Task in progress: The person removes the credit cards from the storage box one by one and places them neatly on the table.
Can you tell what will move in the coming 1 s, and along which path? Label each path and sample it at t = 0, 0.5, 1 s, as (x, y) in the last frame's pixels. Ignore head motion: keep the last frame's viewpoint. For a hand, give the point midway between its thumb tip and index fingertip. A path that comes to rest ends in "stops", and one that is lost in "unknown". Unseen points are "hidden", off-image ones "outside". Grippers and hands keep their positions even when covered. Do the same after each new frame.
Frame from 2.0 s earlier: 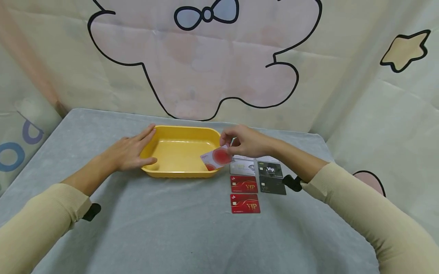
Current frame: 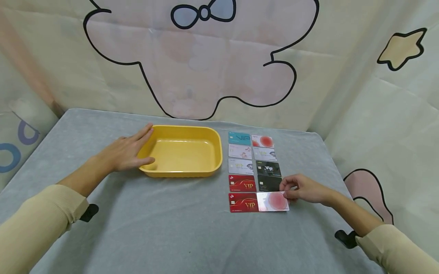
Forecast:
right hand: (286, 195) (288, 197) (291, 181)

